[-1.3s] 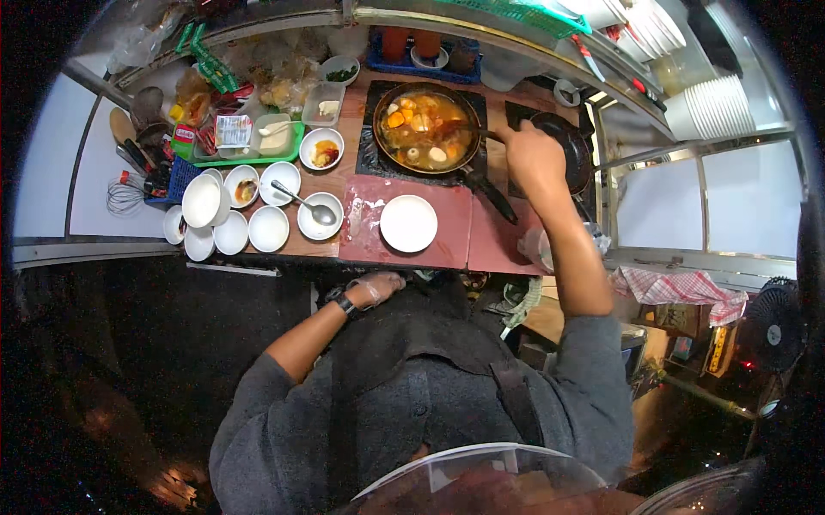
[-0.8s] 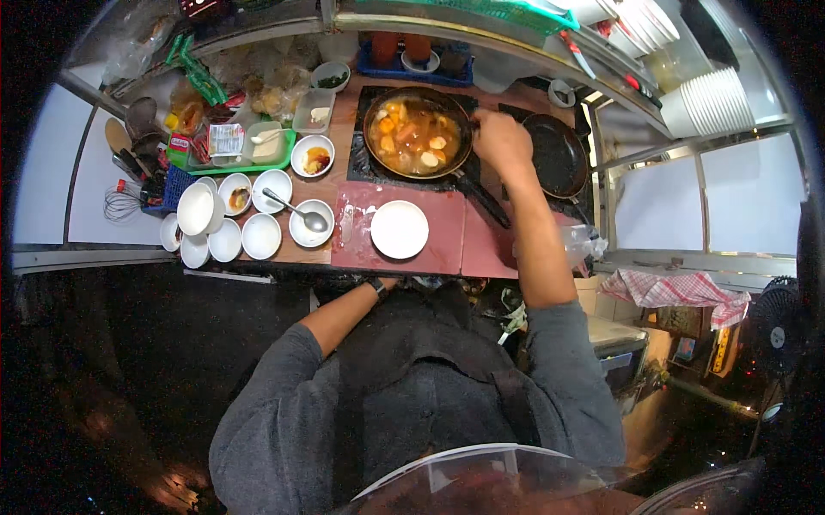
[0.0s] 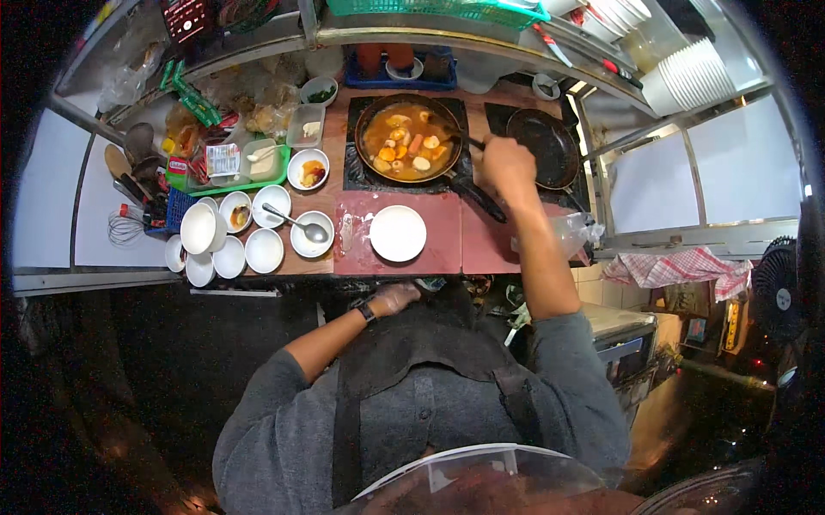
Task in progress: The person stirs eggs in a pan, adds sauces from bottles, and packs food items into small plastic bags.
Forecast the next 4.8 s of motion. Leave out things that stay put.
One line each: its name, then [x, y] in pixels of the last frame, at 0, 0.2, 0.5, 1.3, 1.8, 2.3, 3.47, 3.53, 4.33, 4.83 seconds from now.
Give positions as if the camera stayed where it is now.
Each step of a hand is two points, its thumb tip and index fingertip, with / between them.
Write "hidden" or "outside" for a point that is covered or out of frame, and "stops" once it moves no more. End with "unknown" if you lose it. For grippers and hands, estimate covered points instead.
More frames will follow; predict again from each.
dark wooden cooking spoon: [464, 136] [461, 140] [455, 132] [451, 141] [443, 111] [412, 134] [450, 130] [460, 121] [468, 136] [450, 156]
left hand: [413, 296]/[414, 293] [418, 305]/[414, 304] [425, 294]/[425, 284] [415, 262]/[399, 212] [415, 268]/[393, 207] [406, 275]/[379, 223] [402, 305]/[398, 302] [400, 306]/[395, 304] [391, 286]/[390, 281] [379, 303]/[379, 306]
right hand: [493, 154]/[489, 150] [493, 158]/[487, 155] [484, 148]/[479, 143] [479, 152]/[469, 144] [466, 119]/[463, 120] [444, 132]/[439, 128] [482, 145]/[485, 144] [483, 138]/[485, 137] [492, 152]/[494, 151] [482, 175]/[489, 169]

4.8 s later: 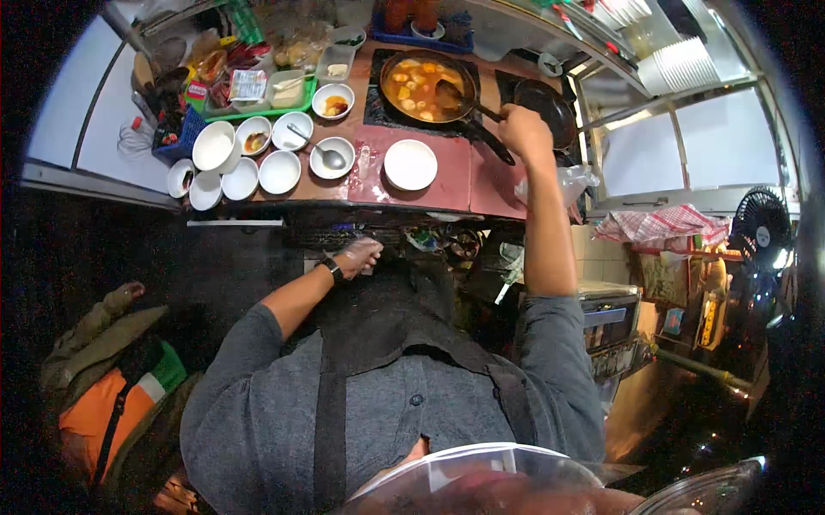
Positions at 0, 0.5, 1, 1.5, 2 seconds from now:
dark wooden cooking spoon: [472, 104] [449, 98] [431, 76] [443, 83] [465, 82]
left hand: [382, 245]/[381, 249] [326, 265]/[329, 263] [339, 281]/[342, 286] [346, 273]/[344, 282] [338, 277]/[339, 285]
right hand: [500, 123]/[505, 121] [488, 108]/[489, 110] [454, 69]/[453, 70] [473, 86]/[474, 78] [491, 94]/[492, 90]

